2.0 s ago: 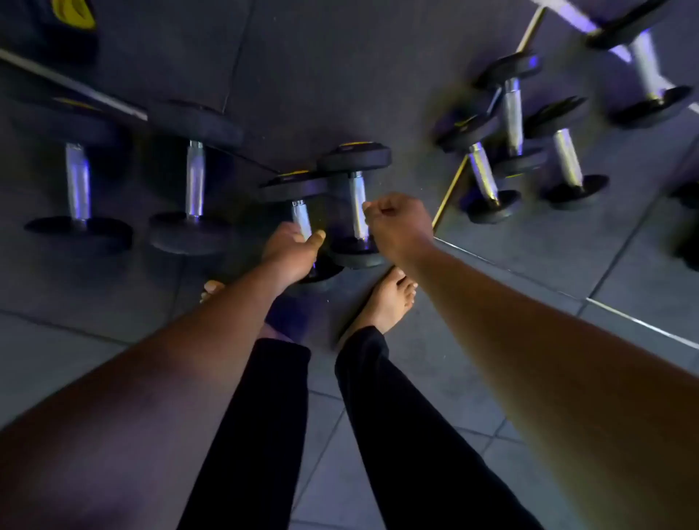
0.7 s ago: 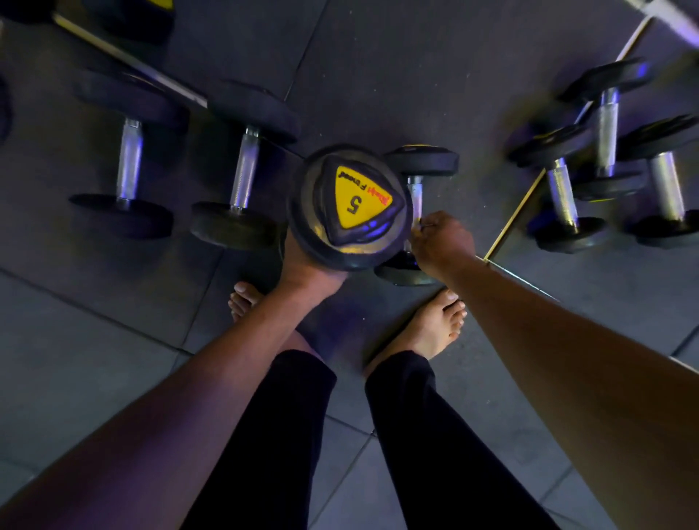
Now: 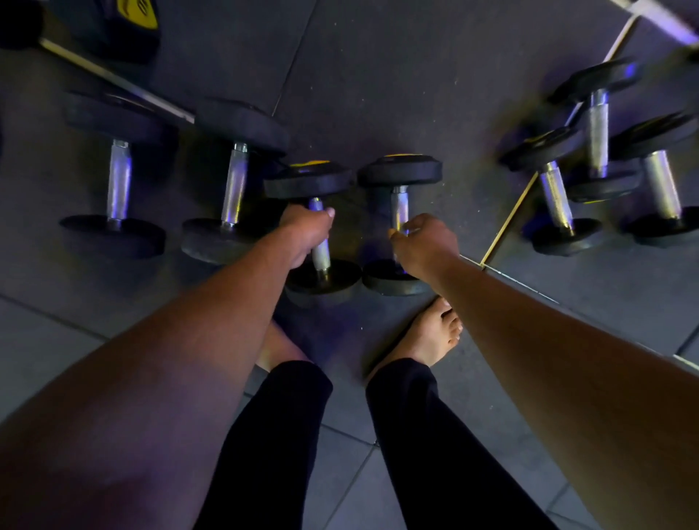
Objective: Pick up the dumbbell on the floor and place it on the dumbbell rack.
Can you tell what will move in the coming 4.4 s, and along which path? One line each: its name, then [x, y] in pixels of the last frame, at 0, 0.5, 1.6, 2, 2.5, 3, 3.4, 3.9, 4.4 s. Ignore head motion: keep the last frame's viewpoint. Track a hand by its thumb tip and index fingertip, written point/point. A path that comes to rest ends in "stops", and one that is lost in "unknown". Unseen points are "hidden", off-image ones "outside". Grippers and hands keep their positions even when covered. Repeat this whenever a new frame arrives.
small black 2.5 kg dumbbell: [555, 193] [555, 193] [555, 193] [555, 193] [552, 192] [508, 183] [518, 187] [574, 149] [556, 148]
left hand: [335, 210]/[328, 217] [376, 190]/[379, 178] outside [695, 193]/[673, 184] [563, 196]/[559, 198] [513, 182]/[516, 186] [541, 182]/[525, 179] [578, 182]/[566, 155] [577, 172]/[562, 146]
right hand: [392, 229]/[403, 227] [439, 187]/[435, 189] outside outside [610, 162]/[608, 169] [602, 171]/[606, 173] [584, 170]/[599, 178] [602, 178]/[616, 172] [591, 158]/[604, 156]

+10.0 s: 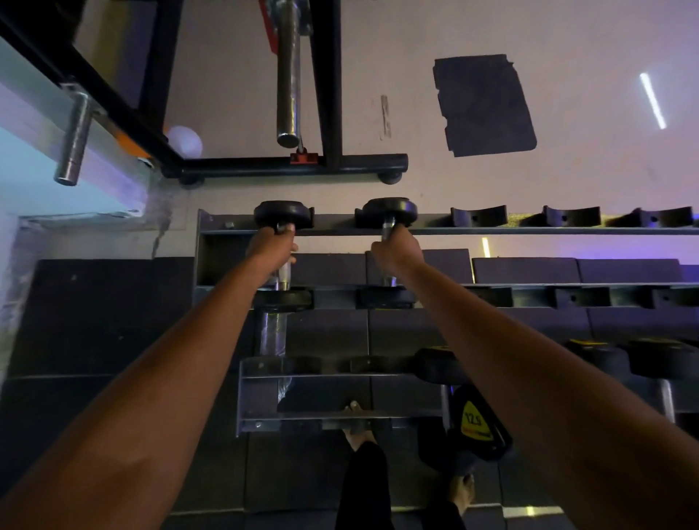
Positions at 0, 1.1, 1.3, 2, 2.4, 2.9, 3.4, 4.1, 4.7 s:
small black 2.5 kg dumbbell: [283, 257] [432, 362] stops
left hand: [291, 226]/[292, 237] outside outside unknown
right hand: [381, 248]/[384, 242] outside outside unknown

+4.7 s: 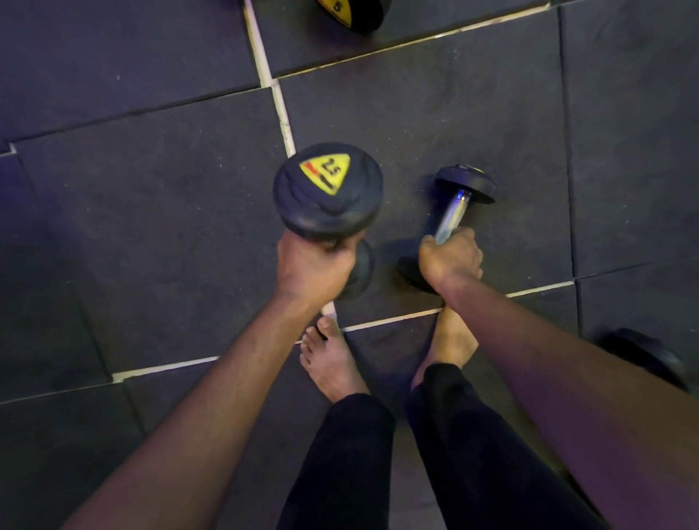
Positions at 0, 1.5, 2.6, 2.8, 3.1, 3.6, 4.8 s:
small black 2.5 kg dumbbell: [330, 213] hidden hidden hidden hidden hidden outside
small black 2.5 kg dumbbell: [448, 224] hidden hidden hidden hidden hidden outside

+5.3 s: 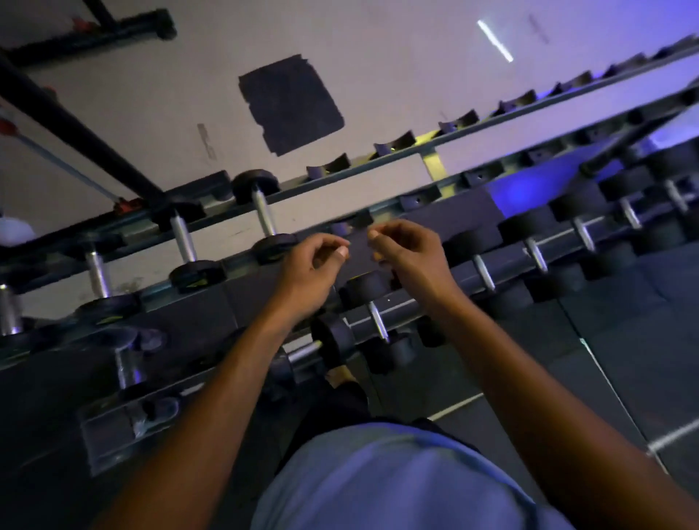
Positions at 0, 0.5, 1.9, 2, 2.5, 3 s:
left hand: [342, 252]/[346, 250] outside outside outside outside outside
right hand: [374, 236]/[371, 238] outside outside outside outside outside

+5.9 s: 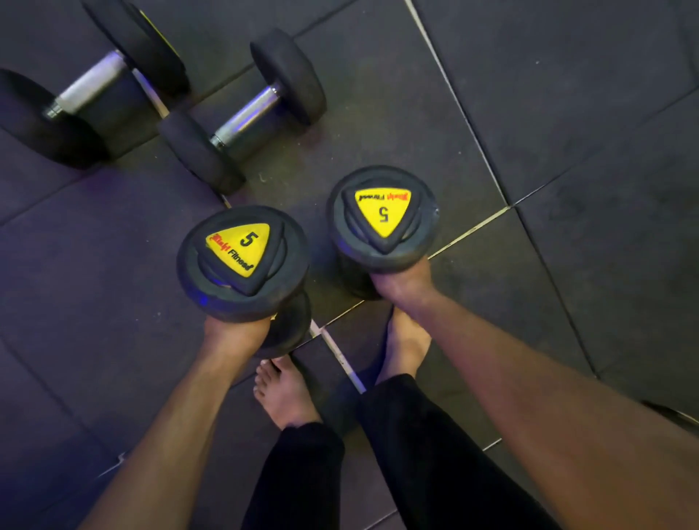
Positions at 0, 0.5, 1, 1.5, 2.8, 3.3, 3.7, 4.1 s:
black 5 kg dumbbell: [249, 275] [208, 289] hidden hidden hidden hidden outside outside
black 5 kg dumbbell: hidden [388, 231] hidden hidden hidden hidden outside outside
left hand: [262, 289]/[252, 275] [225, 344]/[217, 321] unknown

